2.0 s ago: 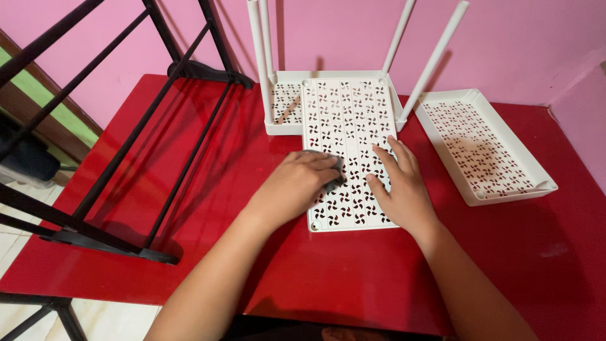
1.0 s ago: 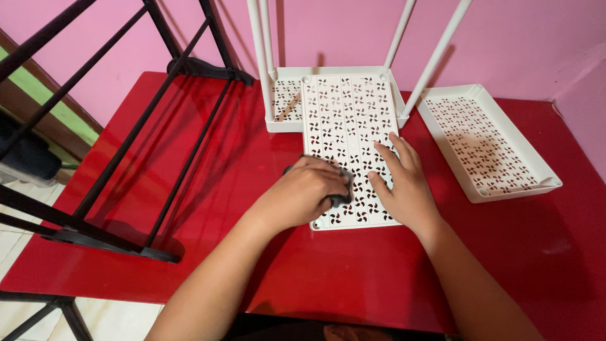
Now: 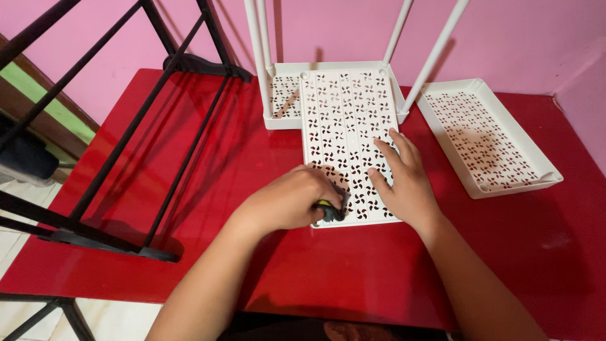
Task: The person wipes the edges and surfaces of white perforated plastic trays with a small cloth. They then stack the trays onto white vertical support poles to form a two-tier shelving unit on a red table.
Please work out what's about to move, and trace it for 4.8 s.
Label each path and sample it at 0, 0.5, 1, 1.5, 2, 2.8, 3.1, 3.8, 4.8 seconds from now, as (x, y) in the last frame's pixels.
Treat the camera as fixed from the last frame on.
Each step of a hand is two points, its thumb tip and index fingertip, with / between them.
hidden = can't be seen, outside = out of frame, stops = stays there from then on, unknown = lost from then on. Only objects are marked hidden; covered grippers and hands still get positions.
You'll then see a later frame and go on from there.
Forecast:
white perforated plastic tray: (352, 144) (352, 144) (352, 143) (350, 141) (350, 140) (348, 140) (347, 141) (341, 143) (338, 147)
gray and yellow cloth: (329, 204) (334, 206) (337, 203) (351, 211) (346, 210) (344, 185) (343, 191) (345, 171) (339, 169)
left hand: (315, 212)/(336, 208) (327, 216)/(346, 209) (329, 213)/(350, 204) (339, 222)/(363, 206) (336, 216)/(359, 205) (338, 194)/(355, 183) (337, 202)/(351, 188) (332, 183)/(345, 163) (335, 184)/(351, 172)
right hand: (371, 170)/(378, 142) (371, 170)/(378, 141) (370, 170)/(377, 140) (373, 165)/(381, 140) (373, 166)/(389, 135) (372, 168)/(388, 135) (371, 167)/(388, 135) (366, 170)/(379, 138) (366, 173)/(375, 140)

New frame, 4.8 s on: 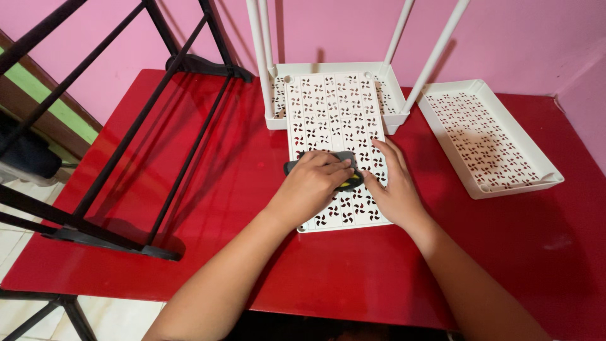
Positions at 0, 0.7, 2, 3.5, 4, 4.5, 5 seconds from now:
white perforated plastic tray: (338, 148) (336, 148) (335, 148) (335, 141) (338, 137) (343, 132) (350, 130)
gray and yellow cloth: (339, 170) (343, 186) (336, 166) (333, 159) (336, 159) (334, 148) (341, 146)
left hand: (336, 184)/(351, 172) (337, 205)/(354, 186) (342, 191)/(353, 174) (335, 180)/(348, 155) (335, 179)/(352, 153) (337, 179)/(347, 140) (327, 177)/(344, 136)
right hand: (366, 174)/(376, 141) (364, 173)/(375, 140) (366, 174)/(375, 139) (367, 170)/(392, 132) (369, 171)/(401, 132) (370, 171)/(403, 133) (373, 170)/(411, 134)

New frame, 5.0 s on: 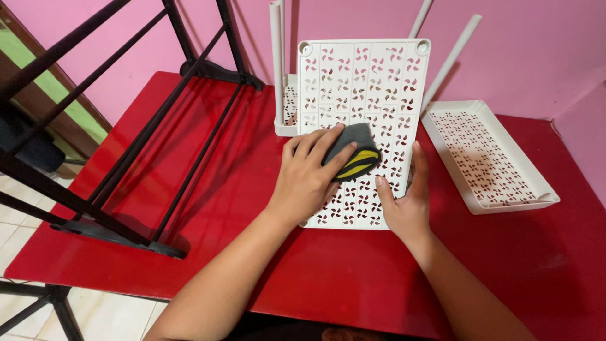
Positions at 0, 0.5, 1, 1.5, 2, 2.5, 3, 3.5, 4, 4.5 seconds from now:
gray and yellow cloth: (350, 153) (354, 163) (351, 166) (349, 157) (365, 137) (370, 115) (365, 130) (368, 116) (367, 111) (368, 91)
left hand: (335, 182)/(354, 144) (340, 191)/(360, 155) (341, 194)/(353, 161) (335, 184)/(348, 149) (354, 162)/(366, 130) (358, 134)/(375, 108) (354, 149)/(372, 125) (356, 137)/(376, 111) (355, 126)/(371, 101) (360, 119)/(374, 84)

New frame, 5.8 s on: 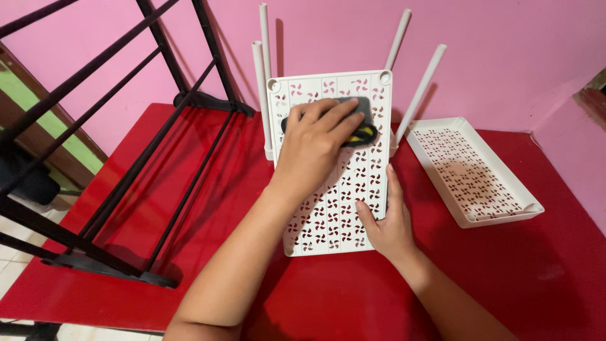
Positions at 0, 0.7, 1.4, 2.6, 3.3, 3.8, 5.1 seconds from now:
gray and yellow cloth: (347, 123) (342, 120) (350, 141) (345, 142) (361, 149) (359, 146) (368, 188)
left hand: (341, 137)/(358, 111) (341, 136)/(354, 111) (340, 150)/(359, 132) (335, 163)/(352, 138) (349, 166)/(368, 144) (349, 157)/(363, 138) (360, 199)/(377, 186)

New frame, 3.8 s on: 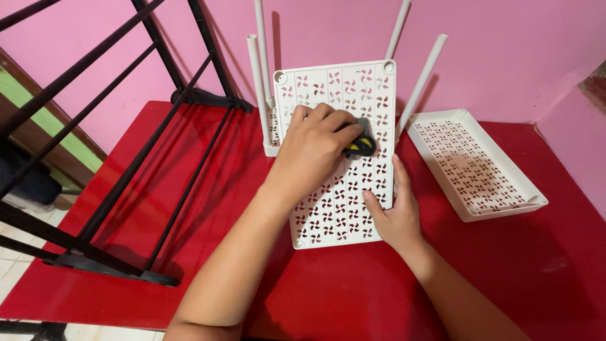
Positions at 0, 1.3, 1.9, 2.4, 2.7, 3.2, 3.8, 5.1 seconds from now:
gray and yellow cloth: (357, 139) (367, 182) (364, 157) (365, 156) (361, 176) (367, 160) (364, 174) (367, 177)
left hand: (346, 151)/(360, 130) (359, 193)/(376, 179) (356, 169)/(370, 147) (350, 167)/(367, 143) (355, 181)/(372, 158) (354, 173)/(367, 152) (353, 178)/(371, 160) (354, 184)/(371, 166)
right hand: (366, 193)/(395, 157) (370, 195)/(396, 157) (368, 191)/(394, 158) (368, 191)/(394, 158) (369, 192)/(395, 159) (368, 192)/(393, 158) (369, 188)/(394, 157) (379, 194)/(392, 158)

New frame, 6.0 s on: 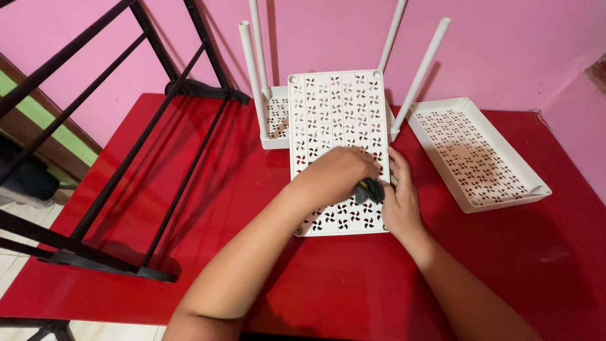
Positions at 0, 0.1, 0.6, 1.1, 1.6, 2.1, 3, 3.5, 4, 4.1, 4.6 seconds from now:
white perforated plastic tray: (339, 152) (339, 151) (340, 153) (334, 154) (332, 154) (329, 154) (328, 156) (327, 159) (326, 159) (324, 160) (321, 165)
gray and yellow cloth: (365, 189) (364, 196) (361, 198) (351, 206) (343, 209) (340, 208) (343, 222) (345, 237) (344, 230) (351, 225) (349, 232)
left hand: (357, 183)/(367, 181) (353, 190)/(368, 191) (347, 192)/(364, 193) (343, 223)/(365, 200) (334, 219)/(354, 204) (333, 219)/(353, 204) (337, 230)/(356, 219) (339, 246)/(358, 236) (335, 241)/(356, 222) (339, 239)/(360, 219) (338, 236)/(357, 224)
right hand: (384, 182)/(390, 149) (385, 182)/(390, 148) (383, 181)/(390, 149) (377, 180)/(386, 150) (375, 180)/(381, 150) (373, 181)/(378, 152) (371, 183)/(377, 154) (370, 184)/(374, 157) (368, 187)/(374, 158) (366, 188)/(372, 157) (368, 181)/(369, 159)

